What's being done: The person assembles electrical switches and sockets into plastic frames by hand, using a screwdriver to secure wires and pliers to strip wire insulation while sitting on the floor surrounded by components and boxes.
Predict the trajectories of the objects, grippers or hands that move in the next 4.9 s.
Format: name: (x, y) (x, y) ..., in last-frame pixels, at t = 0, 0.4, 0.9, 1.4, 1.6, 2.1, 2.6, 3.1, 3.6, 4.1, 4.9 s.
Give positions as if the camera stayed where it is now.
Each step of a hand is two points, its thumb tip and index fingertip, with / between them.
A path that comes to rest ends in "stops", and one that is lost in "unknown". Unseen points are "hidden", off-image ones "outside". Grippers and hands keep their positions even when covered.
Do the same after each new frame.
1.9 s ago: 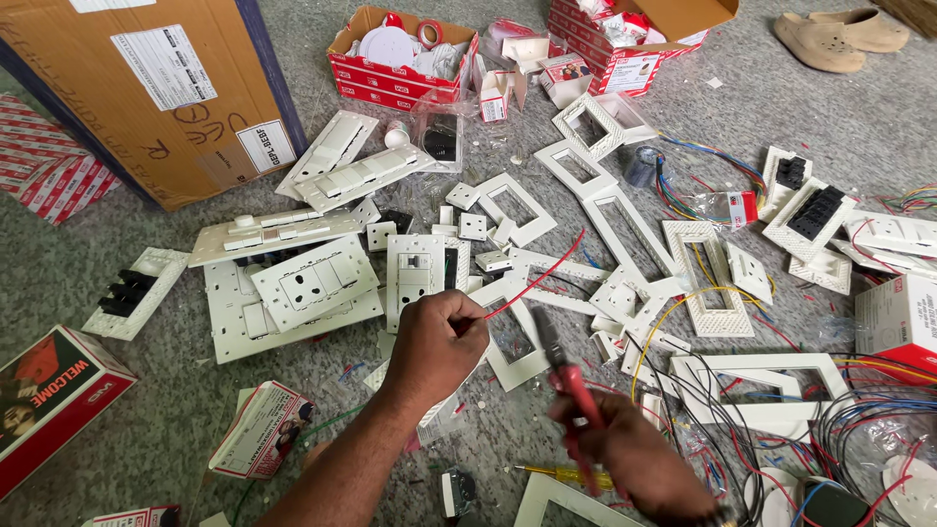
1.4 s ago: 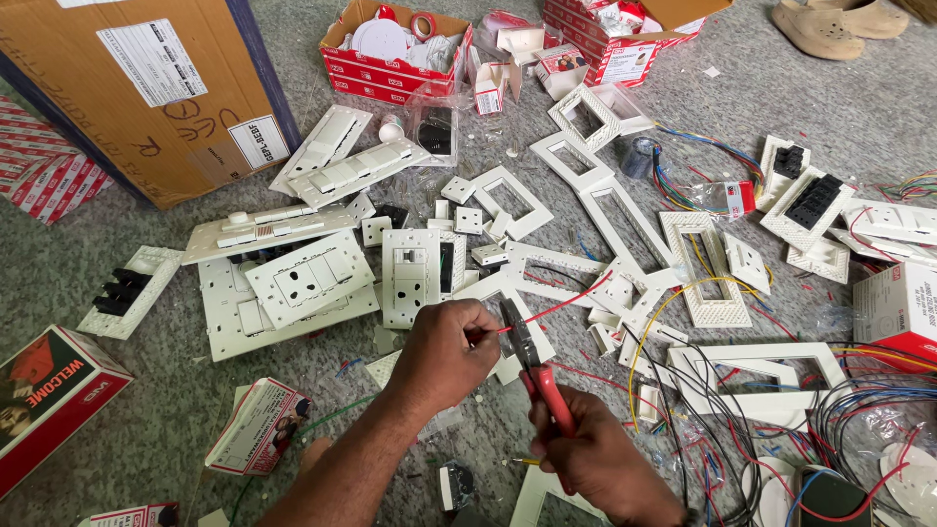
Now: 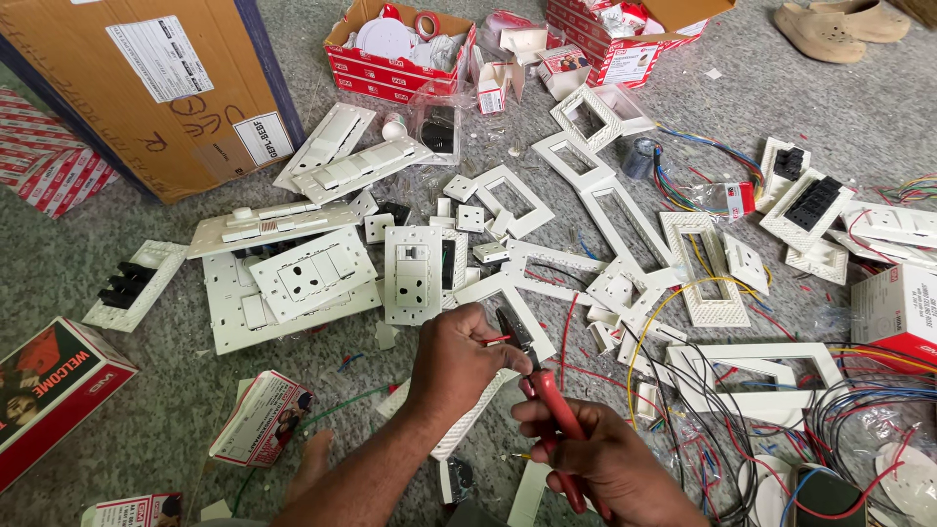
red-handled pliers: (542, 386) (578, 370) (566, 398) (558, 364) (557, 352) (570, 354) (567, 356) (571, 365) (575, 376) (579, 388) (579, 388)
yellow screwdriver: (518, 455) (518, 455) (518, 455) (518, 455) (518, 455) (518, 455) (518, 455) (518, 455) (518, 455) (566, 415) (638, 354)
white switch plate with black modules: (457, 417) (467, 443) (474, 439) (435, 369) (518, 467) (499, 486) (504, 476) (506, 406) (548, 379) (495, 331) (509, 358)
red wire: (495, 340) (526, 351) (545, 375) (544, 379) (547, 376) hidden hidden hidden (569, 348) (499, 271) (535, 301)
left hand: (531, 358)/(486, 354) (526, 357)/(514, 363) (535, 388)/(539, 396) (540, 377)/(526, 382) (551, 396)/(531, 395) (543, 396)/(540, 390) (548, 394)/(544, 393) (531, 339)/(525, 345) (541, 359)/(558, 371) (509, 332)/(516, 334) (519, 354)/(524, 366)
right hand: (550, 458)/(527, 415) (584, 409)/(583, 393) (555, 379)/(551, 376) (557, 369)/(568, 381) (560, 375)/(567, 381) (562, 371)/(578, 389) (568, 376)/(575, 394) (572, 374)/(559, 391) (579, 367)/(550, 372) (597, 475)/(606, 471) (628, 363)/(643, 320)

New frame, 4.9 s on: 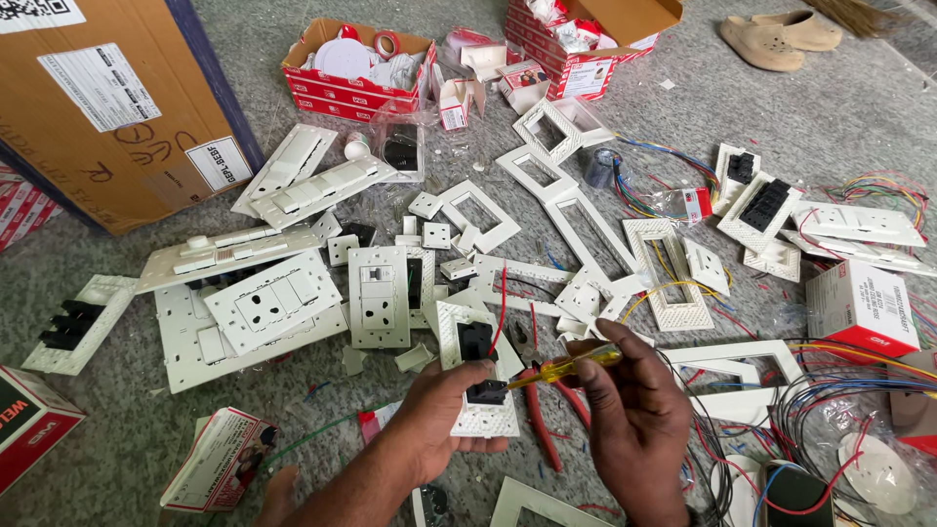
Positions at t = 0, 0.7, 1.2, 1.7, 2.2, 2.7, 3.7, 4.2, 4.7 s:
yellow screwdriver: (568, 367) (554, 366) (564, 363) (569, 361) (570, 363) (566, 362) (565, 357) (567, 357) (607, 405)
white switch plate with black modules: (477, 369) (482, 386) (498, 418) (502, 419) (502, 417) (496, 412) (496, 411) stops
red wire: (501, 310) (518, 325) (528, 341) (537, 344) (536, 337) (527, 339) (526, 335) (530, 337) (552, 351)
left hand: (487, 365)/(494, 376) (499, 377)/(506, 395) (497, 386)/(512, 402) (503, 390)/(515, 413) (510, 384)/(520, 408) (505, 391)/(505, 399) (506, 387)/(498, 395) (506, 391)/(509, 406) (512, 410)/(515, 400)
right hand: (589, 368)/(602, 324) (582, 370)/(582, 323) (593, 352)/(600, 307) (600, 350)/(600, 310) (597, 352)/(601, 309) (600, 346)/(600, 308) (601, 350)/(602, 305) (607, 350)/(607, 309) (590, 346)/(586, 328)

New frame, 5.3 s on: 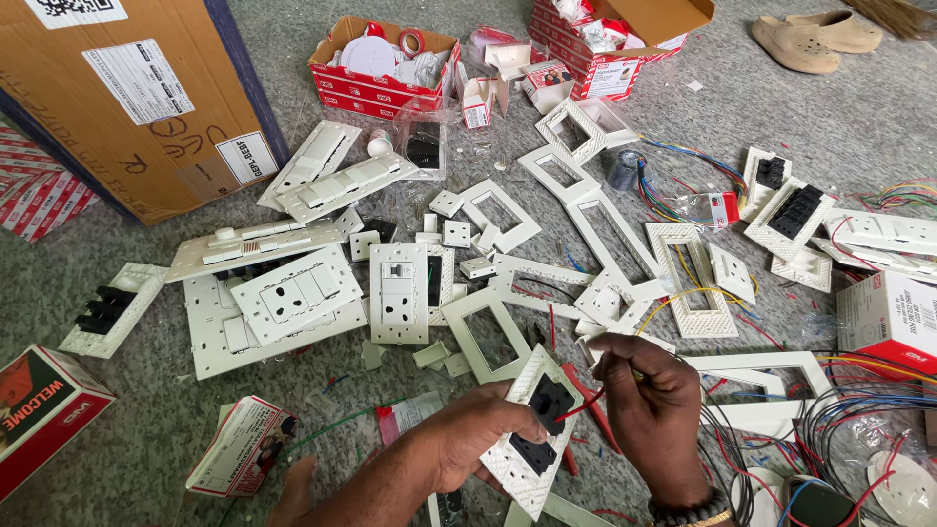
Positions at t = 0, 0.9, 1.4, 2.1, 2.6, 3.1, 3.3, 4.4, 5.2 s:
yellow screwdriver: (638, 378) hidden hidden hidden (594, 362) (579, 367) (570, 364) (570, 369) (561, 381)
white switch plate with black modules: (536, 430) (519, 353) (525, 353) (516, 370) (495, 368) (502, 380) (504, 383) (501, 386) (490, 386)
red wire: (581, 405) (532, 373) (532, 379) (536, 380) (521, 359) (528, 371) (530, 372) (527, 374) (518, 376)
left hand: (537, 432)/(553, 421) (510, 339)/(518, 314) (518, 345)/(528, 314) (518, 382)/(529, 356) (497, 372)/(504, 362) (504, 383)/(513, 373) (503, 384)/(515, 380) (503, 386)/(511, 381) (493, 383)/(499, 372)
right hand: (608, 356)/(594, 338) (560, 387)/(540, 365) (557, 386)/(539, 373) (556, 404)/(530, 389) (615, 362)/(627, 330) (593, 358)/(601, 321) (594, 361)/(597, 317) (605, 365)/(595, 319) (586, 370)/(585, 325)

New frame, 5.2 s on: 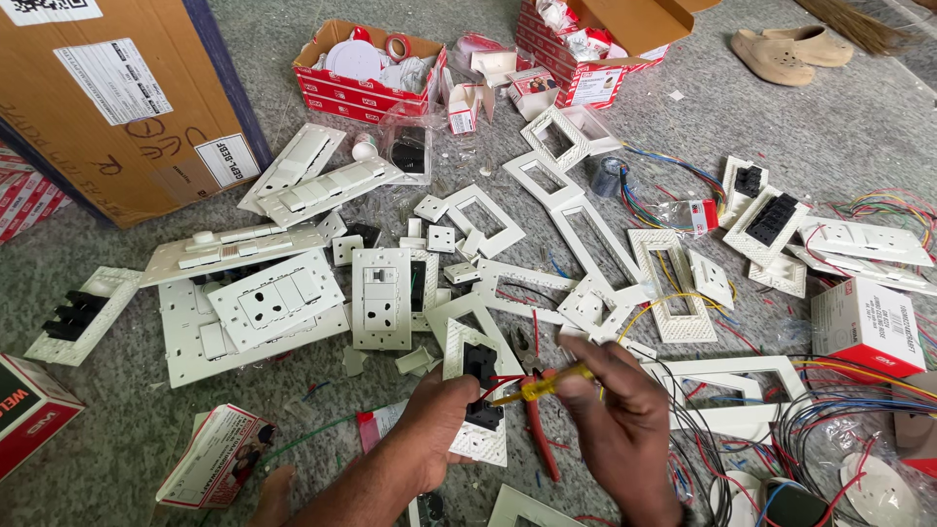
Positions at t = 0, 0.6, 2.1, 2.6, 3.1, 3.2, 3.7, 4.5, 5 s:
yellow screwdriver: (545, 386) (543, 384) (498, 424) (492, 417) (568, 394) (564, 391) (576, 393) (572, 398) (578, 386)
white switch plate with black modules: (476, 392) (477, 394) (475, 337) (476, 333) (460, 346) (473, 357) (500, 353) (489, 361) (499, 365)
red wire: (504, 382) (507, 383) (499, 384) (496, 379) (494, 360) (510, 378) (524, 378) (511, 378) (523, 382)
left hand: (479, 389)/(485, 378) (479, 393)/(488, 379) (462, 371)/(474, 316) (458, 366)/(471, 310) (447, 315)/(464, 322) (458, 323)/(478, 332) (524, 394)/(516, 354) (500, 371)/(489, 333) (512, 377)/(492, 334)
right hand: (569, 376)/(568, 331) (568, 370)/(569, 324) (514, 422)/(512, 453) (502, 413)/(508, 441) (525, 406)/(527, 392) (518, 400)/(523, 385) (536, 390)/(530, 415) (526, 397)/(524, 389) (534, 398)/(531, 385)

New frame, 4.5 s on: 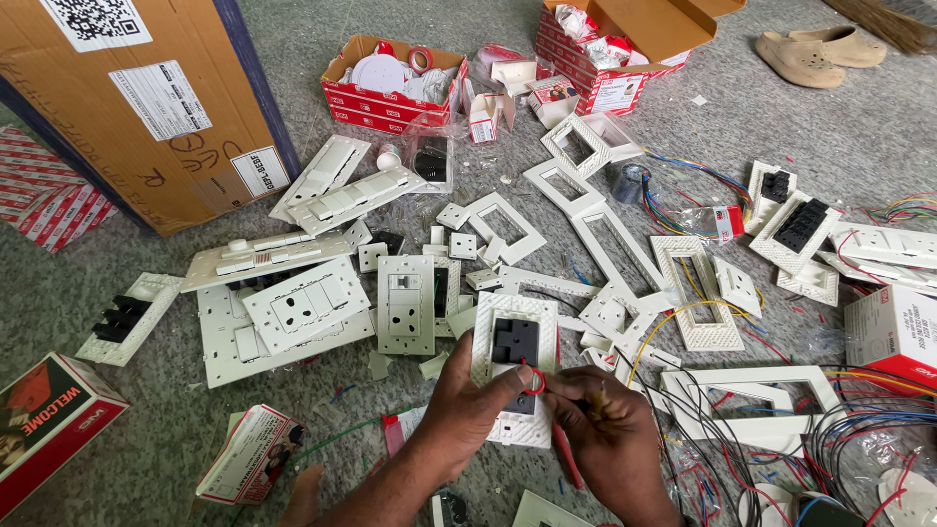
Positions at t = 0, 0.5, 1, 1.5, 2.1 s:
yellow screwdriver: (597, 404) (602, 392) (593, 404) (530, 418) (584, 393)
white switch plate with black modules: (514, 366) (523, 371) (539, 388) (486, 356) (519, 351)
red wire: (536, 384) (547, 388) (522, 372) (498, 357) (529, 350)
left hand: (525, 376)/(513, 339) (537, 382)/(516, 340) (551, 403)/(540, 366) (505, 363)/(494, 335) (519, 354)/(516, 340)
right hand: (550, 402)/(548, 394) (559, 404)/(555, 391) (553, 411)/(561, 413) (511, 426)/(507, 388) (553, 408)/(553, 420)

